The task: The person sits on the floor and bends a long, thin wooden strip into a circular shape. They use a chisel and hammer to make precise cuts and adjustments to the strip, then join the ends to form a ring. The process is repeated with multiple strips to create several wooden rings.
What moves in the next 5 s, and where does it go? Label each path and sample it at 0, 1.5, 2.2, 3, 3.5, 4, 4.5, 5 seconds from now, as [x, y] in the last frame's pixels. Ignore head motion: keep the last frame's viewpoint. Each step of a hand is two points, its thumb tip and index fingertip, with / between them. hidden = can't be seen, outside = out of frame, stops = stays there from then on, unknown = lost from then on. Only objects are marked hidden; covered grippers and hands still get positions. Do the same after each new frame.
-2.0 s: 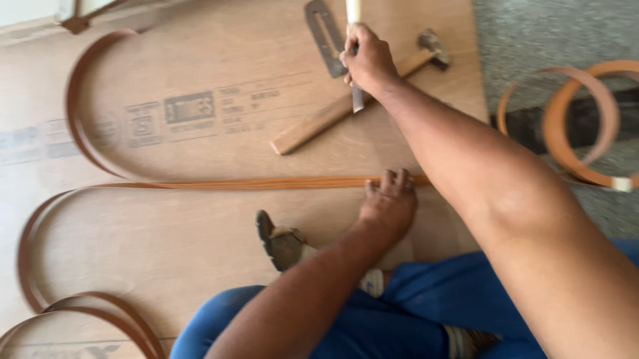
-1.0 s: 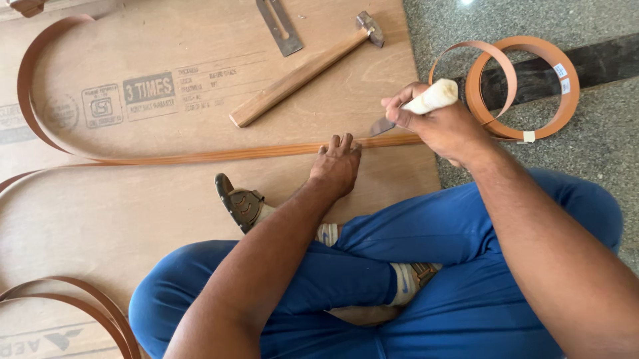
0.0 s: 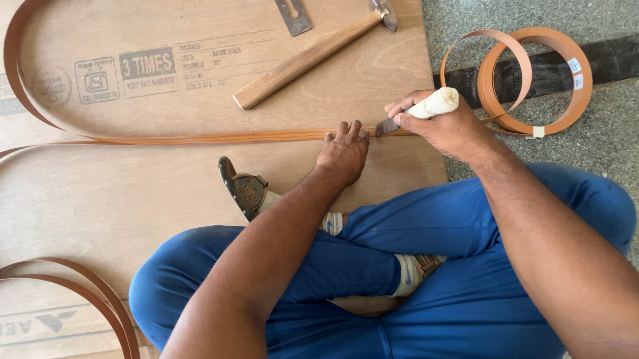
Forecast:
white-handled chisel: [414, 113] [400, 105] [419, 107] [417, 111] [417, 115] [442, 93] [404, 84] [217, 136]
wooden-handled hammer: [318, 56] [330, 46] [351, 63] [360, 71] [354, 89] [378, 70] [381, 82] [381, 82]
taped roll of orange wood strip: [535, 82] [535, 82] [535, 82] [535, 82] [535, 82] [535, 82] [535, 82] [529, 101]
short curled wood strip: [62, 129] [117, 73] stops
long curled wood strip: [25, 148] [69, 118] stops
left hand: [357, 155]/[365, 132] [286, 90]/[278, 64] [264, 147]/[243, 135] [252, 178]/[233, 155] [277, 163]/[257, 144] [368, 125]/[348, 99] [381, 121]/[374, 114] [197, 162]/[185, 149]
right hand: [395, 119]/[390, 115] [377, 118]/[376, 115] [387, 120]/[388, 118] [387, 124]/[386, 121] [388, 128]/[388, 124] [401, 95]/[404, 92] [406, 77]/[396, 80] [441, 97]/[463, 86]

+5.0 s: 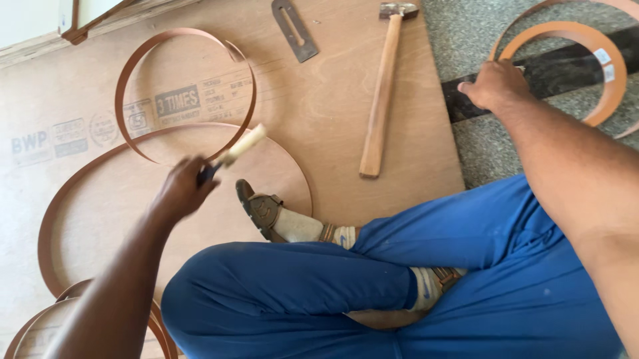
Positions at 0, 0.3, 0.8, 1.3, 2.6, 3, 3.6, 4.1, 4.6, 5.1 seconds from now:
white-handled chisel: [228, 158] [214, 216] [209, 224] stops
taped roll of orange wood strip: [564, 76] [560, 75] [553, 71] [555, 71] [555, 71] [555, 71] [555, 71] [544, 72] [543, 75] [550, 72]
short curled wood strip: [120, 118] [120, 118] [115, 148] outside hidden hidden hidden hidden hidden hidden
long curled wood strip: [95, 163] [95, 163] [95, 163] [95, 163] [425, 130] [453, 172] [412, 183] [401, 175] [368, 195] [362, 199]
left hand: [221, 181]/[210, 170] [214, 244]/[203, 232] [186, 194]/[181, 198] [139, 312]/[136, 330] [321, 164]/[306, 164] [357, 171]/[353, 170] [345, 205]/[352, 206] [353, 207]/[358, 199] [358, 192]/[359, 190] [354, 192]/[356, 193]
right hand: [459, 85]/[486, 70] [458, 92]/[480, 83] [445, 92]/[460, 75] [346, 146]/[340, 129] [572, 54]/[559, 58] [615, 147]/[615, 150] [540, 84]/[555, 76] [413, 57]/[426, 52] [396, 95]/[401, 72] [436, 77]/[444, 71]

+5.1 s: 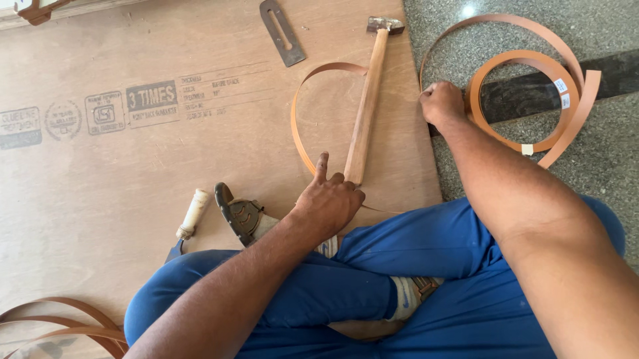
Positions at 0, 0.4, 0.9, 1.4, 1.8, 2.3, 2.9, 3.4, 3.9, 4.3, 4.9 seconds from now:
taped roll of orange wood strip: [523, 102] [509, 90] [496, 94] [518, 97] [552, 83] [528, 90] [530, 92] [528, 96] [523, 98] stops
long curled wood strip: [374, 209] [381, 202] [390, 184] [393, 180] [423, 215] [524, 185] [513, 188] [523, 185] [541, 182] [536, 180] [559, 182]
left hand: [348, 201]/[349, 202] [348, 197]/[351, 194] [351, 181]/[340, 165] [334, 183]/[325, 182] [367, 221]/[359, 221] [374, 202]/[367, 199] [331, 138]/[288, 78] [323, 122]/[303, 90] [313, 114]/[323, 114] [310, 111]/[324, 113] [319, 130]/[333, 102]
right hand: [423, 97]/[429, 91] [380, 115]/[379, 109] [356, 175]/[356, 191] [441, 188]/[441, 191] [348, 143]/[345, 132] [321, 123]/[313, 132] [327, 157]/[325, 169] [337, 138]/[354, 157] [341, 134]/[348, 144] [339, 132]/[346, 141] [341, 140]/[347, 144]

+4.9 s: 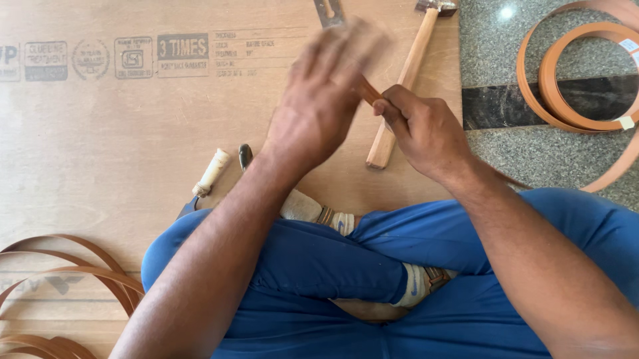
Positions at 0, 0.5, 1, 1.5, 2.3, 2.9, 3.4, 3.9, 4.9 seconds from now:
long curled wood strip: [597, 184] [541, 144] [520, 125] [493, 132] [377, 122] [356, 99] [340, 105] [256, 131] [217, 114]
left hand: [356, 91]/[378, 63] [290, 79]/[299, 82] [327, 103]/[330, 103] [352, 127]/[356, 124] [335, 113]/[340, 111] [300, 99]/[299, 99] [312, 102]/[313, 103] [369, 134]/[359, 130] [364, 138]/[356, 141]
right hand: [377, 107]/[382, 114] [414, 126]/[411, 126] [402, 129]/[403, 130] [392, 142]/[392, 139] [397, 134]/[397, 134] [420, 121]/[417, 124] [410, 123]/[409, 125] [386, 141]/[390, 138] [379, 146]/[387, 147]

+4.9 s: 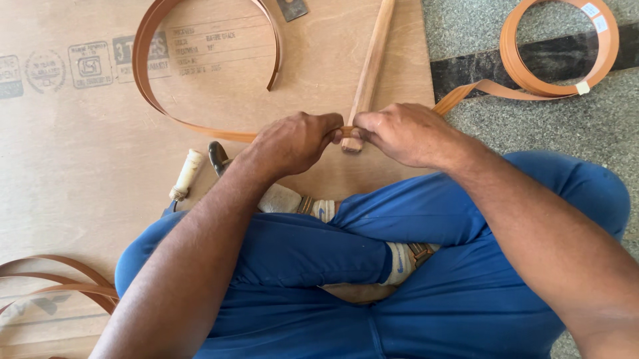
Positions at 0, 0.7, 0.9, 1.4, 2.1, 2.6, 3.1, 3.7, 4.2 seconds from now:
wooden-handled hammer: [372, 62] [372, 62] [372, 62] [372, 62] [375, 61] [488, 48] [458, 26] stops
taped roll of orange wood strip: [559, 44] [564, 45] [561, 41] [554, 47] [532, 51] [553, 49] stops
long curled wood strip: [185, 124] [151, 119] [137, 112] [117, 104] [110, 104] [111, 92] stops
left hand: [339, 134]/[332, 137] [312, 125]/[309, 137] [305, 122]/[302, 132] [279, 124]/[279, 121] [272, 123]/[277, 124] [285, 130]/[282, 129] [282, 132]/[279, 128] [272, 131]/[277, 127] [274, 132]/[278, 129]
right hand: [356, 140]/[365, 140] [345, 121]/[354, 131] [347, 116]/[353, 123] [327, 111]/[328, 107] [370, 75]/[392, 19] [435, 26]/[433, 17] [339, 127]/[343, 118] [344, 138]/[332, 123] [324, 171]/[320, 133]

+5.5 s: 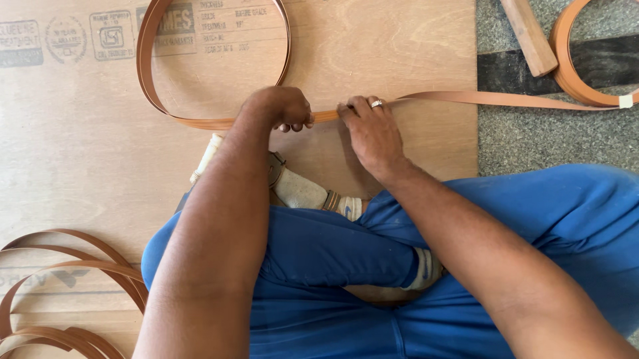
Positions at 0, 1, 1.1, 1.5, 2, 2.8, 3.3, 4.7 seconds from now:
long curled wood strip: [144, 80] [197, 164] [196, 164] [197, 165] [188, 168] [113, 100] [101, 124] [108, 134]
left hand: [306, 124]/[305, 129] [336, 100]/[338, 100] [338, 101]/[338, 101] [338, 100]/[336, 100] [332, 92]/[333, 95] [346, 102]/[335, 96] [334, 108]/[324, 102] [316, 104]/[316, 104]
right hand: [350, 121]/[341, 105] [369, 104]/[369, 116] [370, 104]/[368, 116] [368, 104]/[369, 115] [367, 97]/[367, 107] [380, 87]/[375, 86] [374, 94]/[375, 94] [367, 94]/[378, 80]

